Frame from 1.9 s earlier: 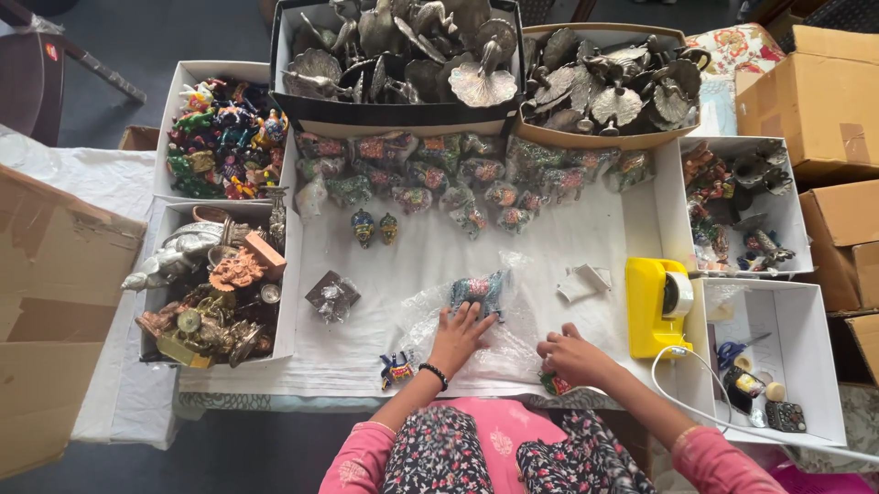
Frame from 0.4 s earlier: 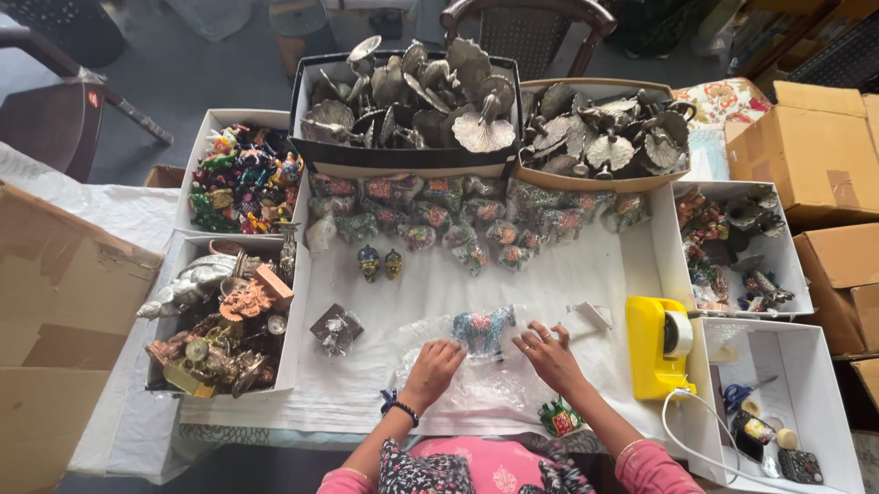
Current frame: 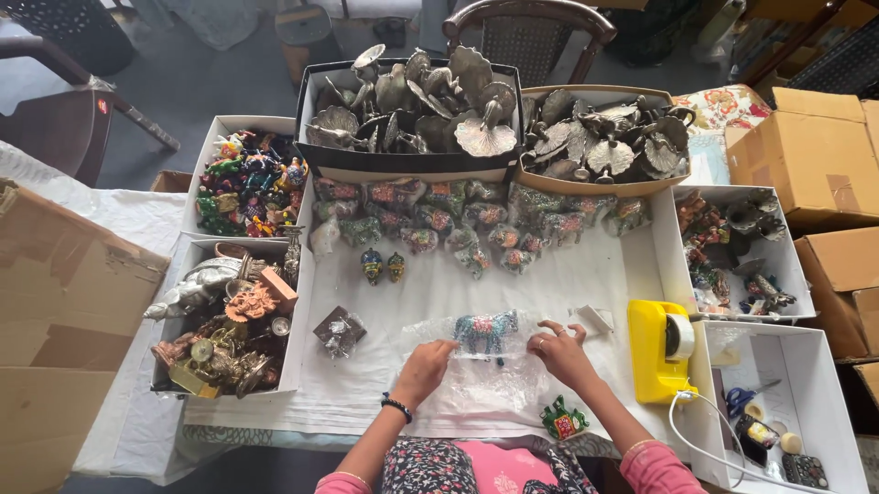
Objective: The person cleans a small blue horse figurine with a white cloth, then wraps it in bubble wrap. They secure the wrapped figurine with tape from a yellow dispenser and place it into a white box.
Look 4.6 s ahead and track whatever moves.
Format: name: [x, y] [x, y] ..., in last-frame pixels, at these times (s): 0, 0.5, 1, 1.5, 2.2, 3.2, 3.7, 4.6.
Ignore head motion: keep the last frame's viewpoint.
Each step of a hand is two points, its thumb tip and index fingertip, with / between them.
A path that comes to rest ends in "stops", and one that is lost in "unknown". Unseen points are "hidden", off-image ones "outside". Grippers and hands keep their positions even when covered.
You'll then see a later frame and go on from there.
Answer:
blue horse figurine: [485, 332] [485, 332] [485, 332] [485, 332] [485, 332] [485, 332] [493, 322] [500, 317]
clear bubble wrap sheet: [478, 360] [481, 360] [479, 350] [495, 337] [488, 336] [487, 334] [495, 337] [497, 330]
left hand: [445, 359]/[454, 348] [467, 393]/[468, 363] [451, 389]/[460, 371] [459, 326]/[456, 326] [428, 329]/[419, 318] [436, 351]/[434, 351] [495, 362]/[486, 343] [484, 335]/[482, 328]
right hand: [534, 352]/[530, 350] [541, 355]/[529, 359] [540, 360]/[539, 359] [548, 334]/[551, 334] [548, 339]/[537, 324] [545, 322]/[547, 331] [541, 319]/[543, 326] [692, 370]/[697, 371]

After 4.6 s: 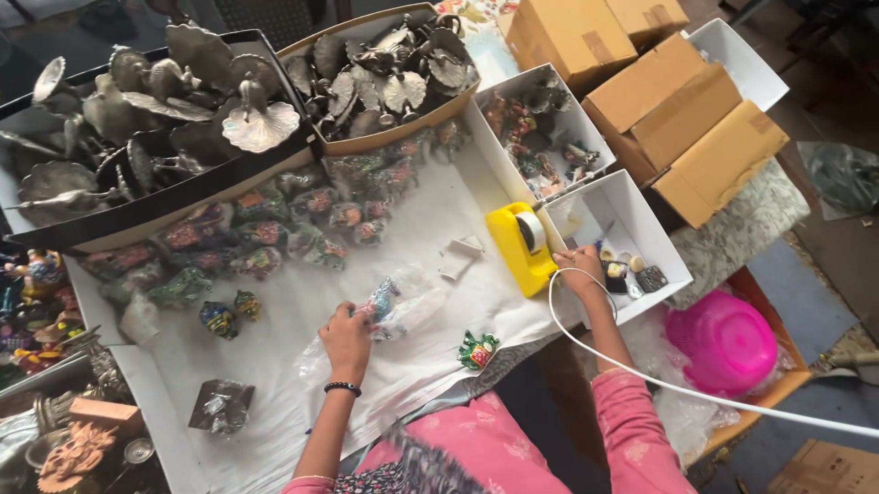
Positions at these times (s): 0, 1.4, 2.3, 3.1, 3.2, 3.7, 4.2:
blue horse figurine: [379, 303] [369, 299] [370, 305] [368, 317] stops
clear bubble wrap sheet: [383, 316] [377, 309] [378, 313] [374, 325] [371, 327] [367, 326] [358, 323]
left hand: [373, 327]/[368, 321] [362, 326]/[359, 324] [361, 331]/[362, 331] [361, 335]/[349, 301] [351, 329]/[352, 294] [361, 384]/[367, 361] [384, 375]/[383, 364]
right hand: [556, 256]/[561, 254] [554, 290]/[567, 283] [393, 327]/[399, 317] [361, 321]/[360, 306] [363, 313]/[369, 303] [434, 331]/[417, 339] [402, 350]/[397, 346]

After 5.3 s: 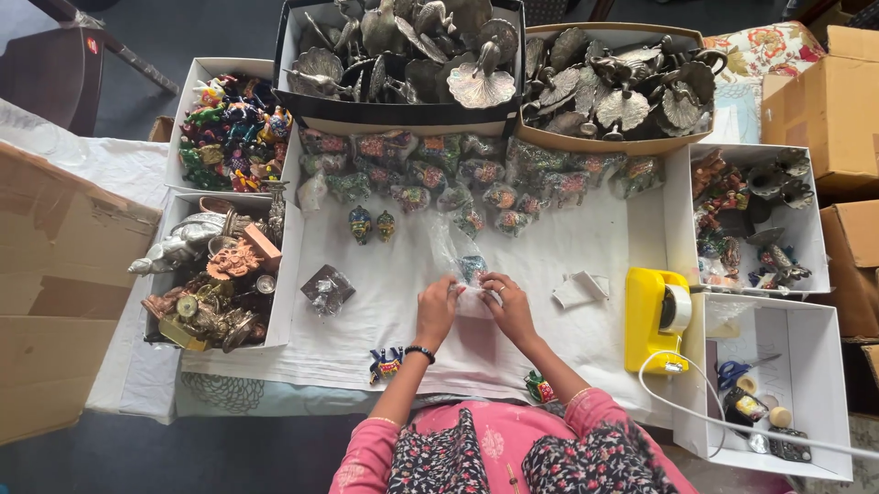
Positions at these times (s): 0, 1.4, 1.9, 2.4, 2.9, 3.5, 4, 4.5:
clear bubble wrap sheet: [464, 276] [465, 270] [463, 268] [473, 276] [475, 261] [472, 260] [474, 259] [468, 266]
left hand: [460, 290]/[455, 282] [474, 300]/[465, 273] [472, 300]/[466, 296] [471, 289]/[464, 292] [474, 274]/[469, 272] [473, 276]/[467, 274] [476, 275]/[468, 274] [463, 276]/[459, 278]
right hand: [480, 296]/[483, 288] [478, 291]/[479, 277] [477, 293]/[478, 279] [613, 285]/[617, 280] [676, 340]/[683, 346] [672, 365]/[682, 360] [679, 367]/[697, 364] [622, 338]/[640, 329]

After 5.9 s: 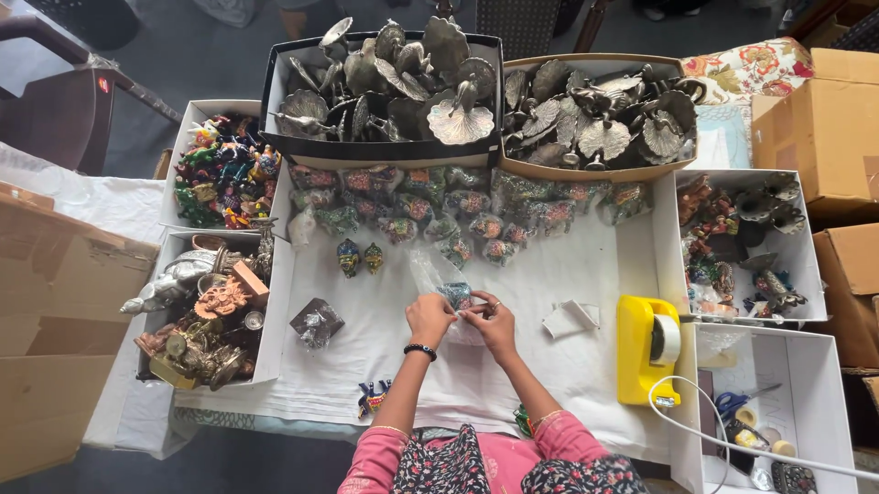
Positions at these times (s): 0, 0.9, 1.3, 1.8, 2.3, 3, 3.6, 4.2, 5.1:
blue horse figurine: [457, 296] [453, 295] [461, 297] [475, 322] [491, 337] [494, 340] hidden hidden hidden
clear bubble wrap sheet: [449, 292] [446, 291] [449, 291] [465, 302] [490, 317] [497, 327] [510, 332] [513, 327] [499, 331]
thin clear plastic strand: hidden hidden hidden hidden hidden [425, 290] [479, 283] [538, 276] [641, 262]
left hand: [455, 318]/[452, 312] [446, 313]/[438, 297] [455, 316]/[412, 288] [465, 335]/[463, 323] [481, 340]/[480, 328] [507, 340]/[508, 324] [503, 341]/[514, 320] [499, 340]/[509, 320] [484, 342]/[494, 322]
right hand: [465, 312]/[472, 292] [457, 311]/[472, 278] [475, 271]/[478, 278] [485, 321]/[485, 299] [519, 310]/[524, 289] [532, 301]/[519, 293] [508, 301]/[517, 287] [573, 282]/[570, 289] [693, 271]/[712, 264]

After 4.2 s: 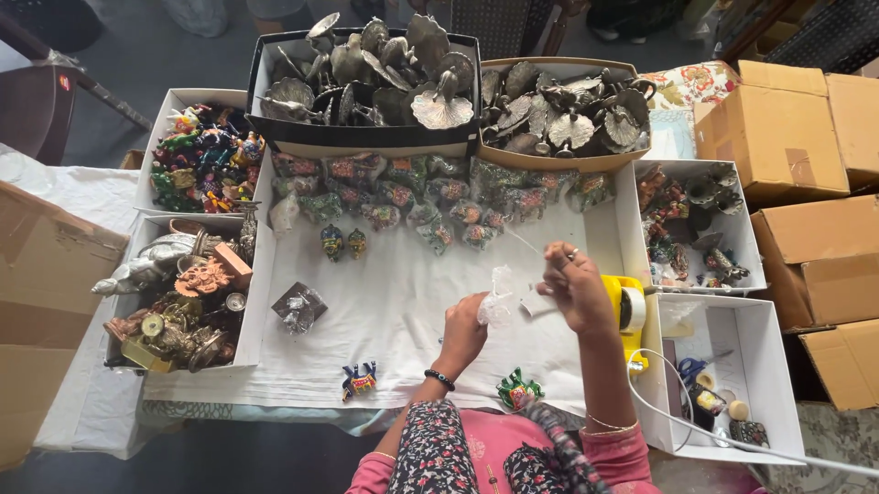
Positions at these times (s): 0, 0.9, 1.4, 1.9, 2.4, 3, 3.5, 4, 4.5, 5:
clear bubble wrap sheet: [496, 302] [483, 306] [487, 312] [486, 310] [487, 312] [488, 312] [493, 298] [464, 277] [460, 281] [462, 288]
thin clear plastic strand: [523, 242] [615, 221] hidden hidden hidden hidden hidden hidden hidden hidden
left hand: [483, 315]/[493, 295] [468, 318]/[478, 298] [474, 325]/[484, 302] [471, 327]/[483, 300] [472, 325]/[483, 300] [473, 325]/[483, 302] [486, 303]/[494, 291] outside [271, 106]/[266, 102] [434, 278]/[466, 259]
right hand: [553, 249]/[551, 256] [657, 232]/[673, 224] [695, 232]/[706, 229] [680, 237]/[684, 230] [679, 242]/[682, 235] [675, 241]/[679, 233] [519, 291]/[524, 242] [483, 271]/[480, 263] [479, 275]/[475, 268] [492, 272]/[486, 263]

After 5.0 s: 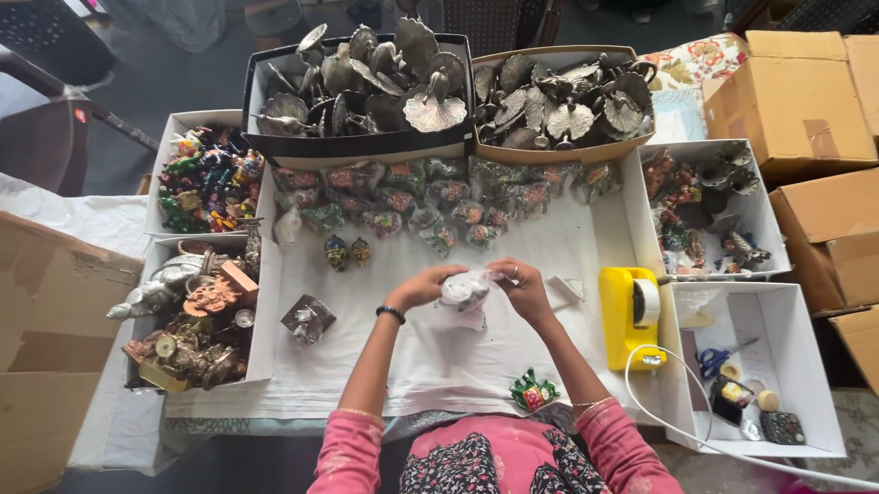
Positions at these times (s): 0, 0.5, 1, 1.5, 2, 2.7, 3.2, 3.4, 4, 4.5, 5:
blue horse figurine: [468, 302] [474, 308] [469, 306] [464, 303] [461, 307] [458, 312] [459, 310] [459, 308] [461, 283] [444, 279] [422, 277]
clear bubble wrap sheet: [466, 295] [470, 290] [461, 288] [458, 288] [460, 293] [457, 307] [458, 305] [457, 305] [461, 293] [444, 281] [427, 282]
left hand: [438, 287]/[469, 265] [483, 297]/[482, 283] [469, 291]/[451, 254] [446, 295]/[447, 270] [456, 290]/[452, 268] [454, 301]/[458, 274] [454, 303]/[459, 280] [451, 303]/[456, 282] [450, 299]/[451, 280] [433, 290]/[438, 267] [447, 305]/[429, 279]
right hand: [493, 278]/[487, 269] [489, 281]/[481, 263] [463, 286]/[461, 269] [462, 280]/[457, 269] [467, 288]/[460, 265] [470, 299]/[457, 281] [467, 303]/[462, 297] [467, 307]/[462, 301] [473, 311]/[479, 288] [457, 294]/[459, 290] [441, 279]/[441, 273]

